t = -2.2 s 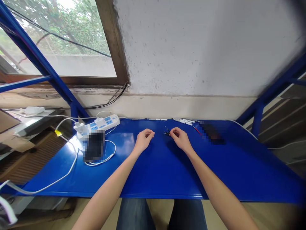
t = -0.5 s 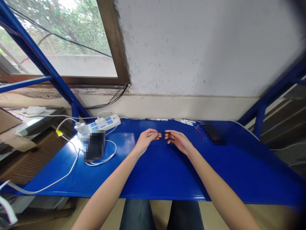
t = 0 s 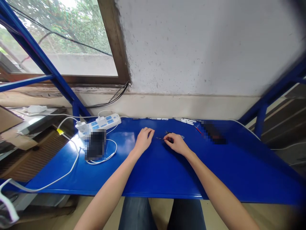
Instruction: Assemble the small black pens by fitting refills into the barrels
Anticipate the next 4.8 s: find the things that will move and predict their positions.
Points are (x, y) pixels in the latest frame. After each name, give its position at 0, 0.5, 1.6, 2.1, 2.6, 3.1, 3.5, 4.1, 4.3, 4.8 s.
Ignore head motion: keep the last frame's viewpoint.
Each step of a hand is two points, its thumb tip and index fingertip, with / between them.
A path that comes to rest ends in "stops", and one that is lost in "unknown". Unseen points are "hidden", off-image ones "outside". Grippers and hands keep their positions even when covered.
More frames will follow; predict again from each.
small black pen: hidden hidden (173, 136) (173, 136) (172, 131) (171, 132) (168, 129) (167, 131) (165, 132) (165, 137)
left hand: (153, 132)/(155, 134) (148, 136)/(150, 135) (147, 137)/(150, 135) (148, 136)/(150, 138) (156, 132)/(155, 133) (155, 129)/(155, 132) (156, 130)/(155, 131) (158, 132)/(157, 130) (159, 132)/(158, 132) (159, 134)/(159, 133)
right hand: (166, 141)/(163, 141) (165, 143)/(163, 143) (174, 137)/(173, 136) (173, 138)/(173, 138) (172, 130)/(172, 133) (174, 129)/(173, 130) (175, 127)/(171, 127) (173, 128)/(169, 129) (171, 131)/(166, 131) (167, 139)/(164, 139)

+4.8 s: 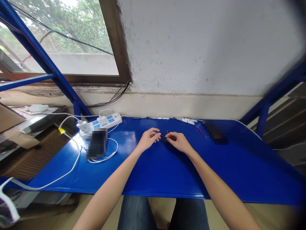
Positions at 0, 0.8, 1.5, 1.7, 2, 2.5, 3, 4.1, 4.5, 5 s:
small black pen: (166, 137) (165, 143) stops
small black pen: hidden hidden (175, 134) (175, 134) (174, 135) (171, 133) (171, 132) (167, 131) (166, 133) (166, 137)
left hand: (160, 133)/(160, 132) (148, 135)/(151, 133) (150, 135)/(152, 136) (152, 134)/(154, 135) (154, 134)/(156, 134) (156, 131)/(154, 133) (157, 129)/(155, 133) (159, 131)/(158, 130) (161, 132)/(160, 135) (160, 135)/(160, 136)
right hand: (168, 139)/(165, 139) (166, 144)/(163, 144) (177, 135)/(175, 133) (177, 136)/(175, 135) (176, 137)/(175, 136) (171, 134)/(171, 136) (172, 131)/(172, 132) (174, 129)/(169, 129) (169, 134)/(165, 132) (167, 138)/(166, 139)

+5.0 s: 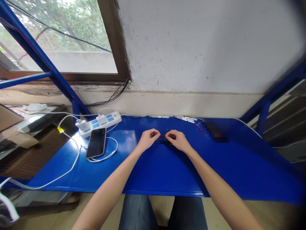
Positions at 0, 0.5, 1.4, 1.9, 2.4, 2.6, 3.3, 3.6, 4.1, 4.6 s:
small black pen: hidden hidden (175, 132) (175, 132) (175, 132) (174, 132) (170, 131) (170, 129) (167, 129) (167, 129)
left hand: (160, 134)/(160, 135) (147, 132)/(150, 129) (150, 134)/(152, 135) (155, 134)/(155, 135) (154, 132)/(156, 132) (155, 133)/(157, 133) (156, 127)/(153, 135) (157, 129)/(156, 131) stops
right hand: (167, 136)/(165, 138) (166, 140)/(164, 140) (164, 142)/(163, 139) (178, 134)/(177, 132) (178, 135)/(176, 134) (175, 136)/(175, 136) (173, 129)/(172, 130) (176, 126)/(173, 126) (174, 128)/(171, 128) (174, 128)/(170, 128)

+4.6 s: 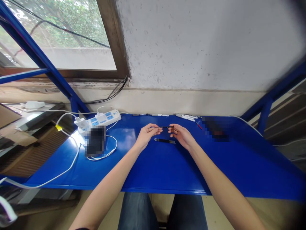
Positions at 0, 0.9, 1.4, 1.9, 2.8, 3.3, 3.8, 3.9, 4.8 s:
small black pen: (167, 127) (167, 134) (167, 135) (165, 139) stops
small black pen: (175, 131) (175, 131) (175, 131) (175, 131) (176, 130) (176, 131) (171, 128) (171, 126) (169, 125)
left hand: (159, 128)/(158, 128) (155, 129)/(157, 129) (150, 130)/(152, 129) (151, 130)/(153, 131) (155, 129)/(158, 130) (155, 128)/(157, 128) (153, 127)/(154, 125) (153, 127)/(154, 125) (156, 126)/(154, 126)
right hand: (174, 126)/(170, 126) (169, 135)/(166, 135) (166, 136)/(164, 137) (165, 141)/(162, 139) (180, 131)/(179, 129) (181, 131)/(180, 132) (177, 125)/(177, 127) (178, 125)/(177, 126) (178, 124)/(174, 123)

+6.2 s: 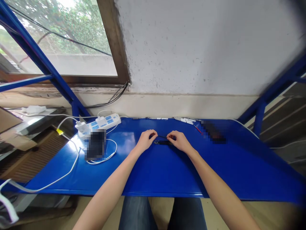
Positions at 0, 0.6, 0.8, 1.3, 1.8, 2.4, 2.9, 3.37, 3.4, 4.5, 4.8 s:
small black pen: (164, 144) hidden hidden hidden hidden hidden hidden hidden hidden hidden (171, 133)
bunch of black pens: hidden (164, 140) (163, 141) (165, 138) (168, 136) (170, 135) stops
left hand: (158, 135)/(158, 137) (155, 135)/(157, 137) (154, 134)/(156, 136) (157, 136)/(158, 134) (162, 144)/(163, 134) (154, 139)/(151, 130) (153, 138)/(151, 131) (149, 137)/(150, 135) (149, 137)/(150, 135) (156, 137)/(158, 137) (158, 137)/(160, 138)
right hand: (168, 138)/(166, 139) (164, 143)/(164, 139) (164, 145)/(162, 140) (166, 140)/(165, 137) (163, 144)/(160, 134) (165, 140)/(167, 131) (168, 138)/(170, 130) (175, 137)/(174, 135) (175, 137)/(174, 136) (174, 137)/(174, 138) (169, 135)/(169, 137)

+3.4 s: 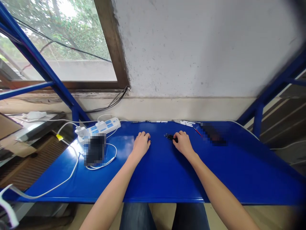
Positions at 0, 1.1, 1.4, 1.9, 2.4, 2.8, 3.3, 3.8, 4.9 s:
small black pen: hidden hidden (171, 136) (170, 136) (172, 133) (169, 134) (168, 134) (167, 135) (165, 142)
left hand: (149, 140)/(150, 139) (156, 140)/(158, 141) (158, 141)/(160, 141) (154, 134)/(155, 138) (158, 135)/(156, 136) (159, 135)/(158, 135) (160, 136)/(159, 135) (160, 136)/(159, 136) (160, 140)/(160, 142)
right hand: (175, 140)/(174, 139) (174, 140)/(174, 141) (169, 138)/(169, 140) (169, 135)/(169, 137) (173, 132)/(170, 132) (172, 132)/(168, 132) (172, 132)/(168, 133) (172, 133)/(168, 133) (165, 143)/(163, 144)

